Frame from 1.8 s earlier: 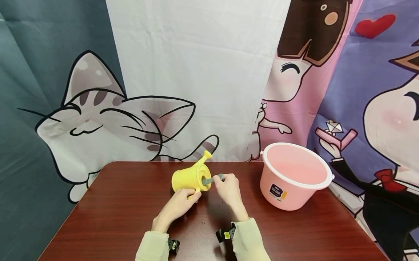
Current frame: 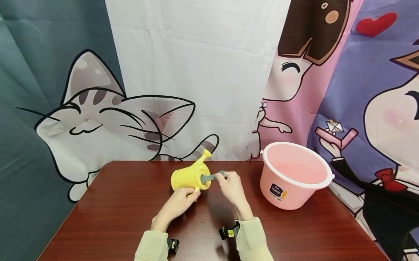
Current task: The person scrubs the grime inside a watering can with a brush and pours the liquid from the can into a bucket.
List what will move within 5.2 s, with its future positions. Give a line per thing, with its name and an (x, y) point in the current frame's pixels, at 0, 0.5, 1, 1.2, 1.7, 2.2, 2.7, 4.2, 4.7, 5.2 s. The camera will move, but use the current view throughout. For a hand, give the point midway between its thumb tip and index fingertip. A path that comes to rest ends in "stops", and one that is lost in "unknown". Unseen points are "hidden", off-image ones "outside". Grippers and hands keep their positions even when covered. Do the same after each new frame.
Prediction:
gray-green brush: (209, 178) (209, 178) (210, 177) (210, 177) (211, 177) (213, 176) (214, 176) (228, 169) (232, 173) (224, 179)
right hand: (217, 181) (217, 181) (218, 181) (218, 180) (219, 178) (220, 177) (221, 177) (236, 172) (231, 174) (228, 185)

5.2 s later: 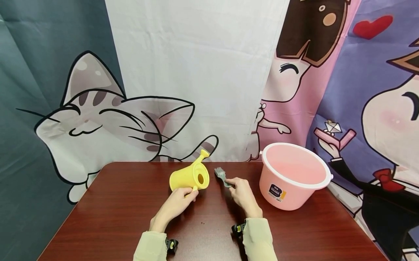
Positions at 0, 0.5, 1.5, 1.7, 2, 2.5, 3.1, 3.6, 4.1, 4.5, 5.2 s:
yellow watering can: (189, 178) (189, 178) (189, 178) (189, 177) (189, 178) (189, 178) (189, 178) (190, 178) (188, 178) (190, 177) (196, 170)
right hand: (228, 185) (225, 193) (246, 165) (263, 157) (292, 151) (318, 154) (325, 158) (324, 163) stops

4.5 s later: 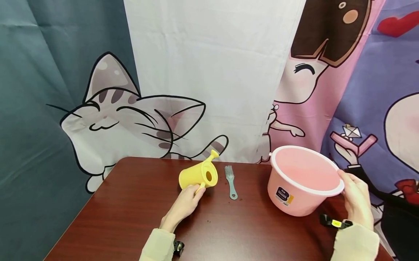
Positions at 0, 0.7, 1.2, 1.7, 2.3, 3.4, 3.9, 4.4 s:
yellow watering can: (198, 175) (204, 168) (231, 150) (261, 143) (279, 143) (287, 145) (290, 145) (296, 147)
left hand: (200, 195) (205, 189) (233, 173) (263, 168) (280, 168) (283, 168) stops

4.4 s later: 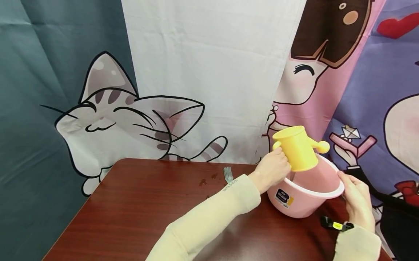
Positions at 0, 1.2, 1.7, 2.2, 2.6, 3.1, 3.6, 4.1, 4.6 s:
yellow watering can: (297, 149) (313, 152) (318, 151) (317, 148) (318, 147) (318, 147) (313, 146) (306, 146) (292, 145)
left hand: (284, 168) (290, 156) (298, 163) (295, 160) (296, 159) (298, 159) (294, 162) (292, 168) (289, 169)

